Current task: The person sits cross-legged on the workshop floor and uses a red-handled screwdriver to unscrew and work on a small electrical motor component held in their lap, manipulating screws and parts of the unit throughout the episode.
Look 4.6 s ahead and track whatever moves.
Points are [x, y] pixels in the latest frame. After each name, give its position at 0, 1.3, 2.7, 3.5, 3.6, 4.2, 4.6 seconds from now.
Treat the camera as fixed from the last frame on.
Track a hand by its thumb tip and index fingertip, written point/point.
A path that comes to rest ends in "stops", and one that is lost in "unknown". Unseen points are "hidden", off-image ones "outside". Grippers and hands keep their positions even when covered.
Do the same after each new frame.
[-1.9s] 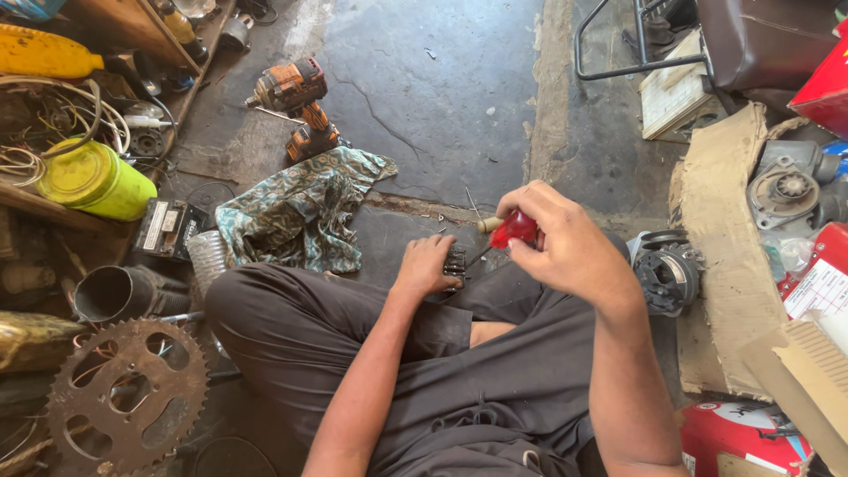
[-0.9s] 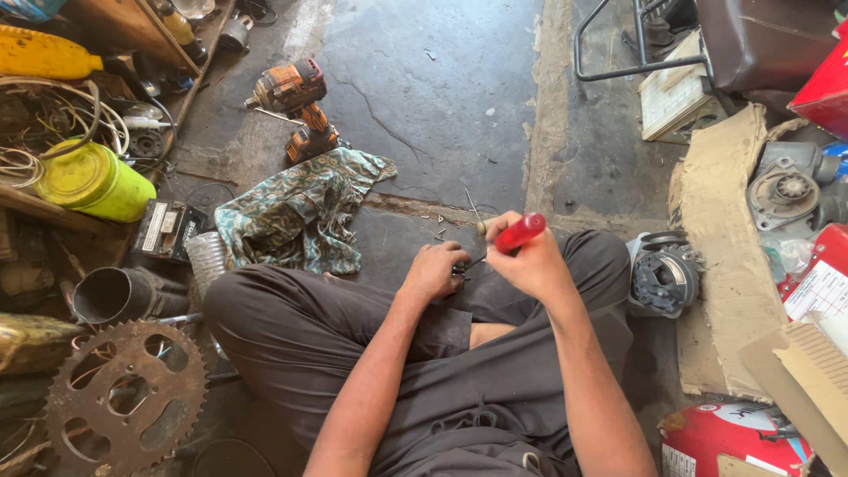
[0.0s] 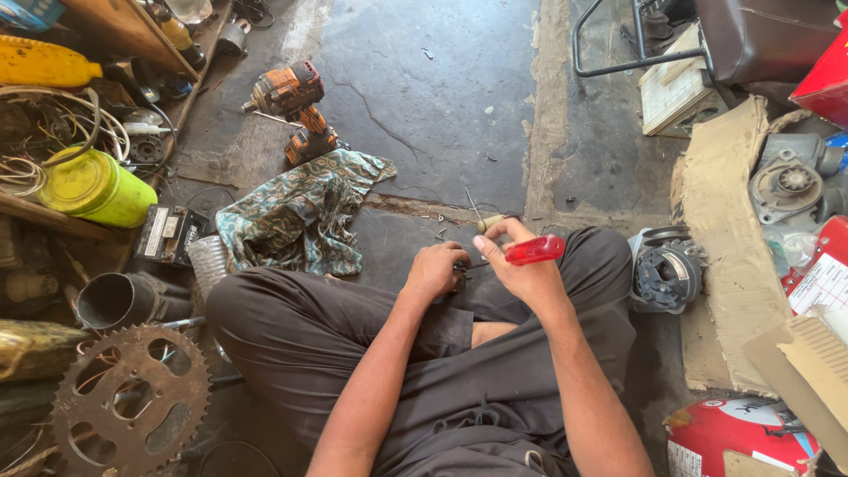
red-handled screwdriver: [523, 252] [556, 213] [541, 232] [526, 246] [524, 246] [512, 245] [525, 245]
left hand: [457, 275]/[467, 265] [471, 263]/[461, 260] [452, 245]/[442, 243] [455, 267]/[471, 261] stops
right hand: [481, 245]/[491, 244] [501, 196]/[521, 219] [498, 220]/[515, 244] [485, 229]/[495, 244] [484, 229]/[494, 243] [468, 238]/[501, 260] [480, 234]/[511, 260]

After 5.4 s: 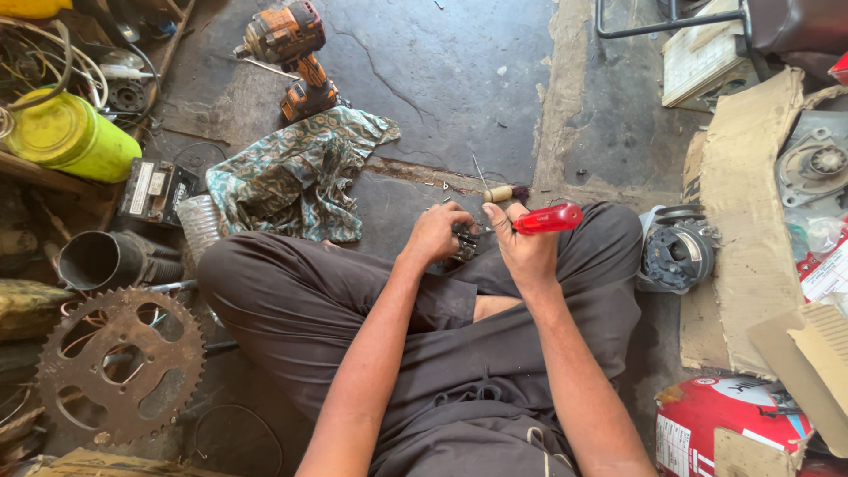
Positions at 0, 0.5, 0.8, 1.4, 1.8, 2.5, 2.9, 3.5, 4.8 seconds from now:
red-handled screwdriver: [533, 223] [527, 222] [537, 215] [514, 216] [495, 227] [507, 213] [496, 229] [515, 198] [511, 179]
left hand: [452, 237]/[471, 232] [464, 241]/[473, 231] [476, 240]/[478, 232] [473, 255]/[462, 211] [473, 253]/[464, 209] [480, 241]/[478, 230] [472, 247]/[481, 226] [478, 235]/[478, 225] [476, 231]/[475, 223]
right hand: [487, 208]/[513, 232] [474, 210]/[512, 238] [507, 230]/[535, 188] [511, 226]/[520, 211] [528, 230]/[513, 234] [520, 219]/[520, 208] [530, 232]/[517, 234] [529, 204]/[525, 188] [507, 184]/[495, 163]

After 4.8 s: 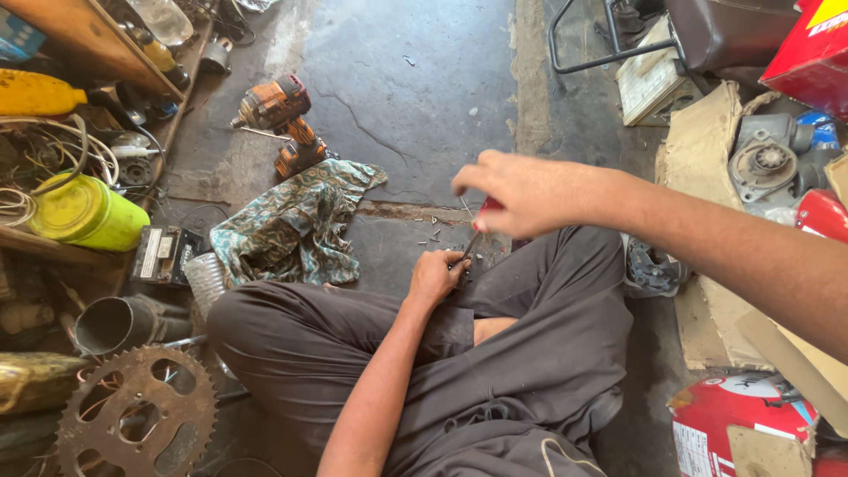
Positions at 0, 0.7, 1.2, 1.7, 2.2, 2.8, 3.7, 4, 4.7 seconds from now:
red-handled screwdriver: [486, 209] [483, 220] [478, 231] [491, 229] [490, 224] [491, 227] [482, 234] [490, 228] [487, 226]
right hand: [483, 215]/[470, 197] [497, 224]/[478, 213] [470, 216]/[502, 206] [496, 241]/[482, 230] [490, 227]/[496, 212] [495, 235]/[493, 219] [503, 233]/[492, 235] [485, 222]/[503, 197] [495, 230]/[492, 221]

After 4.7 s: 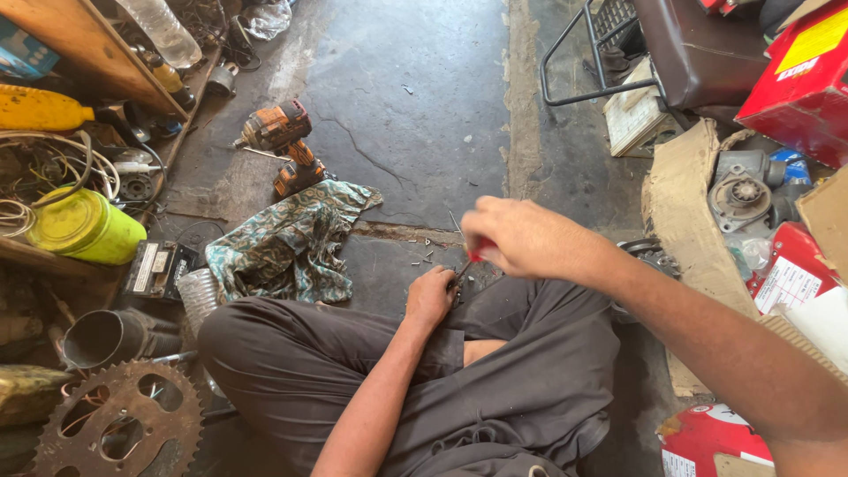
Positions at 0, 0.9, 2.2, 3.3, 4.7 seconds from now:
left hand: [457, 287]/[453, 280] [456, 287]/[452, 282] [465, 279]/[467, 260] [462, 281]/[463, 277] [470, 278]/[463, 268]
right hand: [486, 254]/[483, 246] [467, 251]/[472, 224] [495, 260]/[492, 260] [496, 261]/[474, 251] [472, 247]/[489, 236]

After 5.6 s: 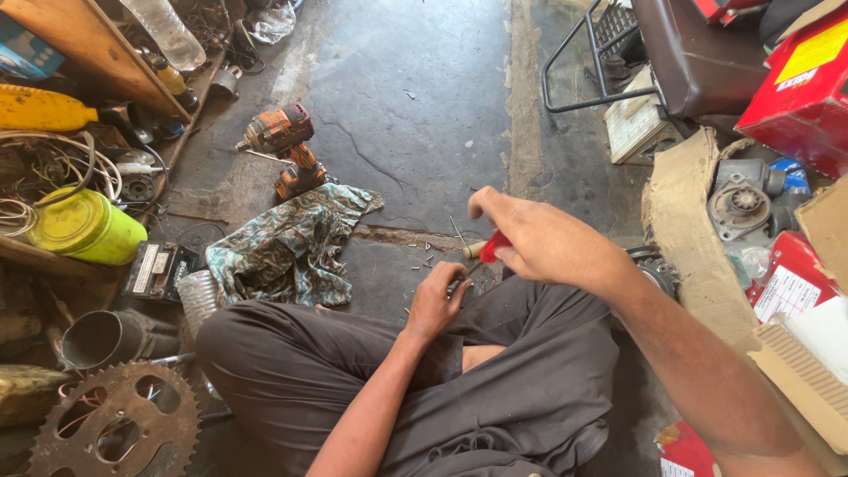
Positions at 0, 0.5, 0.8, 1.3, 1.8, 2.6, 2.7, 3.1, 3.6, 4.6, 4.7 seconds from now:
red-handled screwdriver: [492, 249] [484, 261] [485, 258] [478, 258] [489, 255] [501, 241] [505, 256] [485, 264] [501, 242] [523, 244] [525, 244]
left hand: [469, 283]/[463, 272] [472, 281]/[455, 280] [466, 284]/[468, 268] [471, 280]/[457, 275] [468, 281]/[469, 269] [453, 294]/[451, 279] stops
right hand: [495, 250]/[486, 219] [475, 247]/[496, 232] [498, 260]/[488, 256] [467, 239]/[495, 232] [483, 266]/[481, 246] [489, 250]/[492, 235] [469, 265]/[480, 260] [466, 277]/[471, 268] [472, 248]/[475, 254] [488, 254]/[489, 261] [490, 254]/[490, 261]

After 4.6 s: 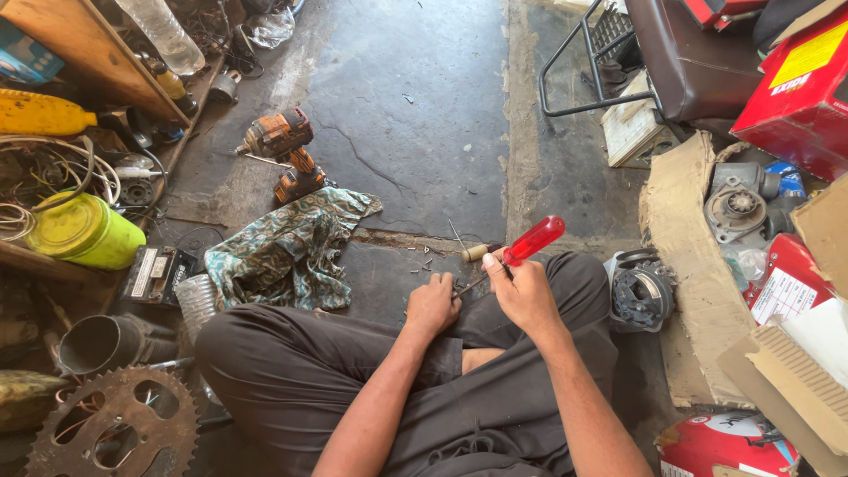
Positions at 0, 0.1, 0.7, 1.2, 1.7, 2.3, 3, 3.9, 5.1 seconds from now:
red-handled screwdriver: [522, 248] [523, 248] [535, 252] [541, 260] [499, 270] [495, 271] [480, 260] [478, 265] [451, 262]
left hand: [458, 295]/[448, 283] [455, 298]/[450, 283] [428, 271]/[415, 268] [412, 267]/[410, 258] [424, 301]/[444, 290] [427, 300]/[443, 289] [450, 290]/[449, 290] [452, 297]/[445, 288] [461, 300]/[444, 282]
right hand: [487, 258]/[487, 265] [489, 258]/[489, 265] [498, 257]/[494, 265] [501, 263]/[496, 273] [469, 273]/[469, 281] [466, 272]/[467, 278] [453, 271]/[465, 249] [479, 265]/[501, 253] [454, 271]/[445, 254]

